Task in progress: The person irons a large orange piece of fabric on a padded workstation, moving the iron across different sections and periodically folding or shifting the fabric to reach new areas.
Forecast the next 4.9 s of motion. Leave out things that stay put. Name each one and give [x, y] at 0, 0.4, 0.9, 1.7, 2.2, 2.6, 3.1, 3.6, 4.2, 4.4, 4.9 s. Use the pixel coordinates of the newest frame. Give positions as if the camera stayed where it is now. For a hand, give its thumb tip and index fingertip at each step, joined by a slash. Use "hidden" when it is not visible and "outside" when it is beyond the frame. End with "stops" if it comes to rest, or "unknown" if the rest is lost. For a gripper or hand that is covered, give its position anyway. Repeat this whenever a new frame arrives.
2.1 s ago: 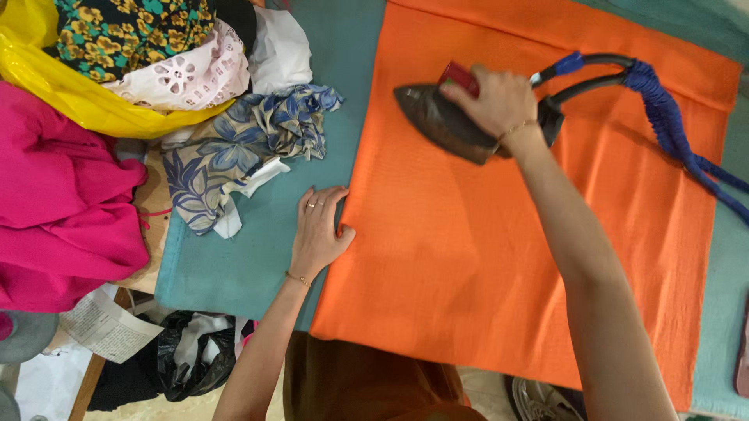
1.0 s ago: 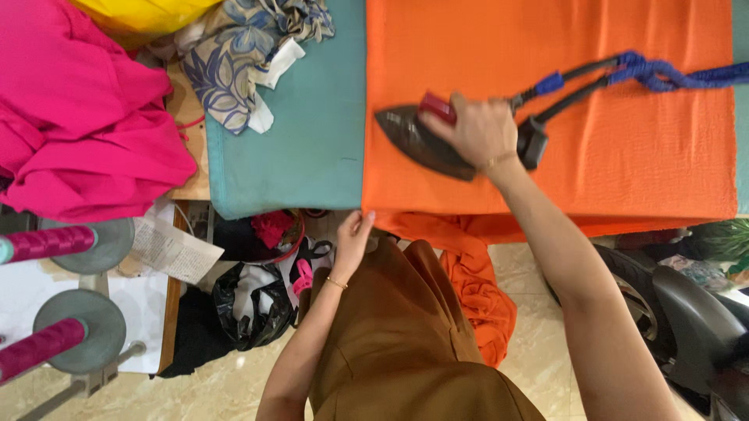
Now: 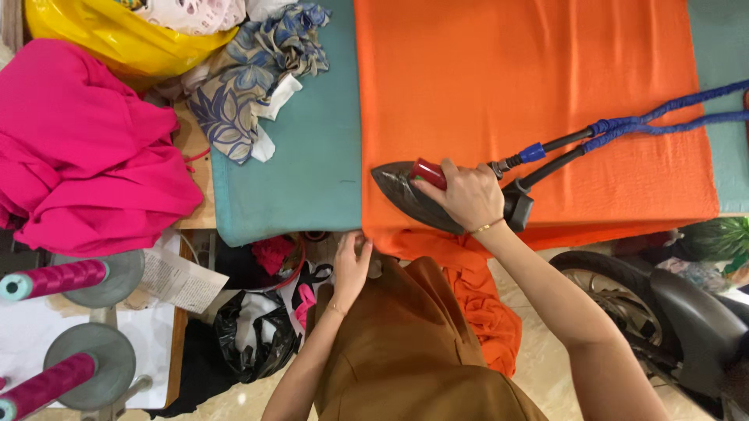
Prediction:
steam iron with red handle: [445, 194] [444, 81] outside outside outside [492, 105] [561, 181] [561, 125] [573, 35] [576, 10] outside
large orange fabric: [532, 99] [515, 91] stops
left hand: [369, 242]/[363, 236] [402, 202]/[395, 192] [381, 97]/[369, 79] [364, 89]/[358, 66] [367, 91]/[360, 66] [385, 96]/[374, 74] [383, 141]/[368, 137] [375, 151]/[365, 147] [517, 156]/[510, 138] [525, 147]/[514, 121] [532, 141]/[519, 111]
right hand: [415, 185]/[446, 179] [416, 57]/[450, 60] outside outside outside [465, 106]/[491, 92] [534, 188]/[564, 180] [532, 122]/[563, 111] [550, 12]/[580, 10] outside outside

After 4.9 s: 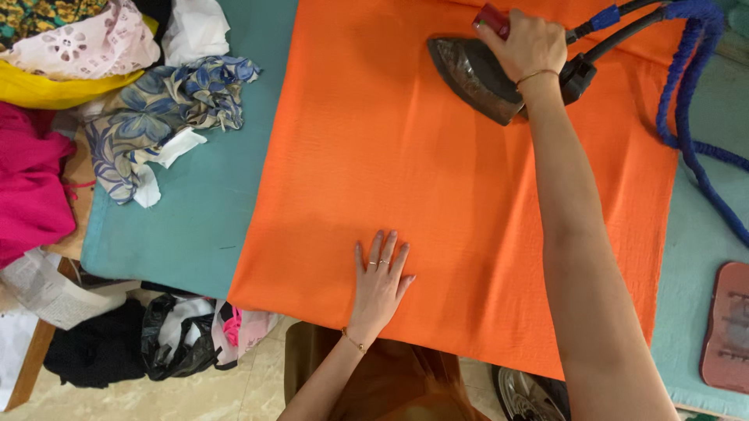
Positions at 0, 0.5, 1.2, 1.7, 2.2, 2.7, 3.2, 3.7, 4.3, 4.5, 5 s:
steam iron with red handle: [497, 72] [487, 104] [437, 283] [454, 146] [427, 129] [427, 129] [461, 103] [448, 54] outside outside outside
left hand: [414, 276]/[404, 242] [407, 279]/[395, 244] [340, 252]/[324, 231] [346, 257]/[332, 239] [338, 233]/[334, 225] [378, 176]/[372, 165] [325, 150]/[317, 128] [310, 95]/[304, 68] [310, 81]/[302, 58] stops
right hand: [475, 27]/[512, 28] [461, 71]/[492, 69] [404, 285]/[439, 269] [425, 126]/[462, 122] [459, 126]/[440, 133] [397, 182]/[380, 183] [450, 93]/[483, 63] [438, 19]/[470, 29] outside outside outside

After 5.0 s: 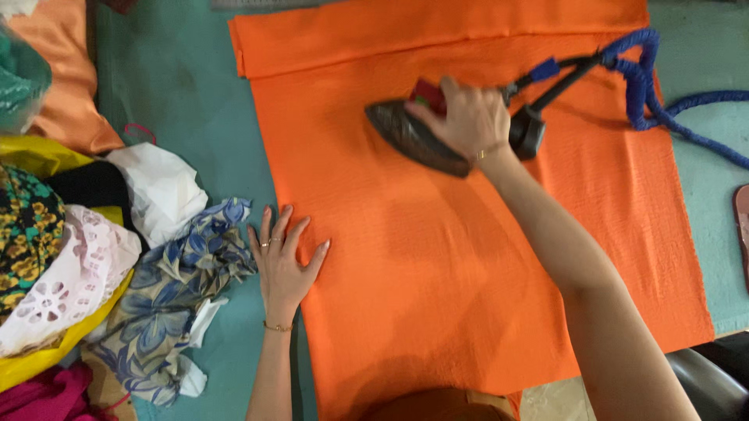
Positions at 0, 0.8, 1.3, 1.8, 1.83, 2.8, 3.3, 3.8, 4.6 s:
steam iron with red handle: [442, 131] [426, 169] [369, 112] [365, 97] [364, 102] [463, 245] [478, 181] [558, 409] [613, 216]
left hand: [327, 243]/[309, 221] [323, 240]/[305, 219] [322, 243]/[305, 223] [316, 238]/[301, 221] [315, 238]/[301, 221] [318, 254]/[300, 235] [320, 254]/[297, 233] [431, 352]/[400, 324] [498, 347]/[473, 320]
right hand: [410, 107]/[449, 91] [395, 161]/[429, 146] [334, 77]/[374, 75] [328, 63]/[367, 56] [330, 70]/[368, 59] [428, 240]/[462, 221] [438, 151]/[471, 132] [516, 407]/[539, 377] [563, 191]/[594, 175]

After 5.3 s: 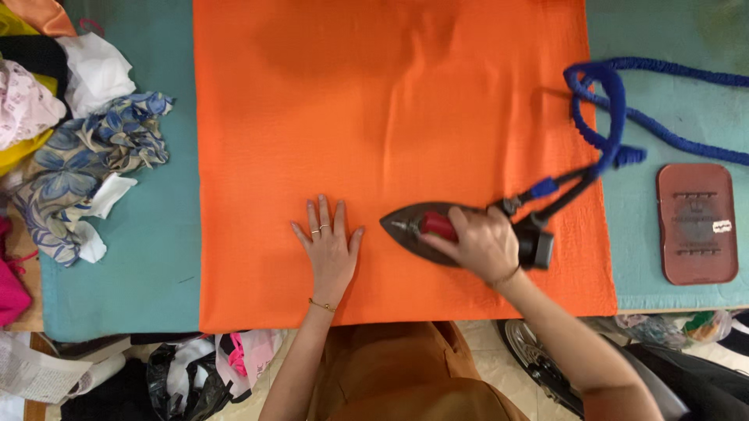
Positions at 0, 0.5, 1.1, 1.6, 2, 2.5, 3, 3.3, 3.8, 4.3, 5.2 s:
steam iron with red handle: [459, 234] [463, 153] [465, 28] [455, 66] [453, 241] [459, 314] [514, 294] [539, 262] [579, 346] [621, 213] [595, 205]
left hand: [362, 228]/[340, 202] [360, 214]/[340, 188] [359, 182]/[337, 154] [359, 199]/[335, 172] [299, 273]/[267, 256] [297, 282]/[263, 265] [297, 285]/[267, 270] [377, 308]/[353, 281] [410, 313]/[391, 282] [466, 282]/[452, 257] [532, 310]/[526, 288]
right hand: [422, 237]/[458, 227] [426, 139]/[463, 134] outside [421, 46]/[453, 38] [415, 244]/[450, 230] [419, 317]/[456, 306] [481, 279]/[523, 278] [515, 239]/[550, 232] [547, 334]/[585, 330] [594, 195]/[631, 191] [561, 187]/[602, 180]

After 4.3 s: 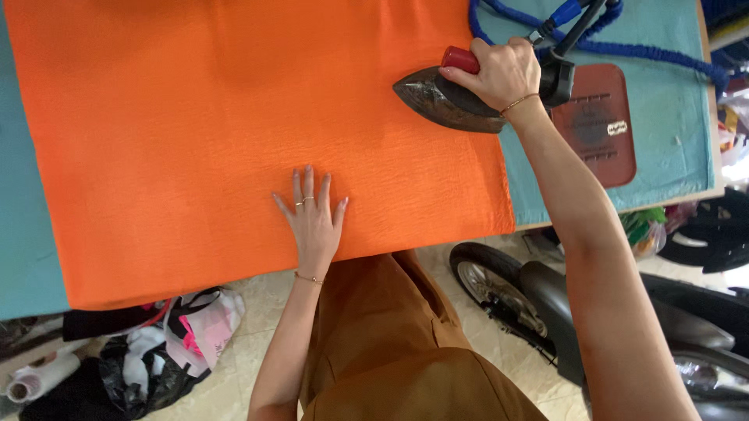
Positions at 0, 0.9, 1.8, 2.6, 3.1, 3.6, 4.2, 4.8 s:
steam iron with red handle: [474, 94] [441, 87] [455, 133] [460, 79] outside outside [452, 55] outside
left hand: [344, 199]/[323, 175] [412, 213]/[402, 192] [343, 188]/[332, 174] [333, 130]/[322, 111] [337, 94]/[324, 75] [333, 82]/[318, 60] [327, 80]/[311, 52] [104, 92]/[64, 91]
right hand: [444, 78]/[480, 68] [403, 74]/[443, 58] [427, 118]/[462, 112] [460, 27]/[485, 35] outside outside [438, 14]/[471, 26] outside

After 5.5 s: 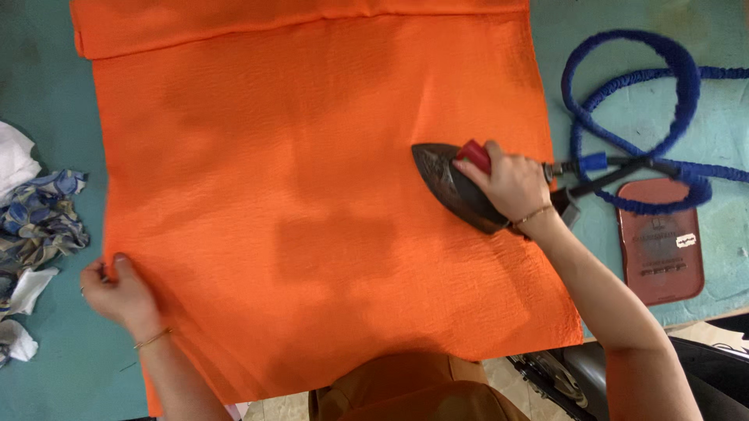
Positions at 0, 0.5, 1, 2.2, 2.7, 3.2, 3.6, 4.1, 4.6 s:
steam iron with red handle: [480, 185] [481, 107] [488, 111] [536, 244] [516, 334] [427, 293] [419, 325] [355, 402] [291, 402]
large orange fabric: [328, 175] [339, 191] [339, 191] [339, 191] [339, 191] [339, 191] [339, 191] [381, 246] [370, 263]
left hand: [121, 255]/[114, 262] [405, 226]/[393, 199] [436, 267]/[431, 228] [420, 352]/[412, 322] [387, 365]/[356, 342] [372, 371]/[333, 357] [311, 399]/[273, 398] outside outside/[242, 419]
right hand: [459, 160]/[490, 154] [457, 71]/[491, 63] [464, 89]/[491, 81] [509, 232]/[536, 212] [493, 351]/[513, 318] [390, 300]/[410, 266] [386, 338]/[400, 298] outside/[343, 381] outside/[275, 374]

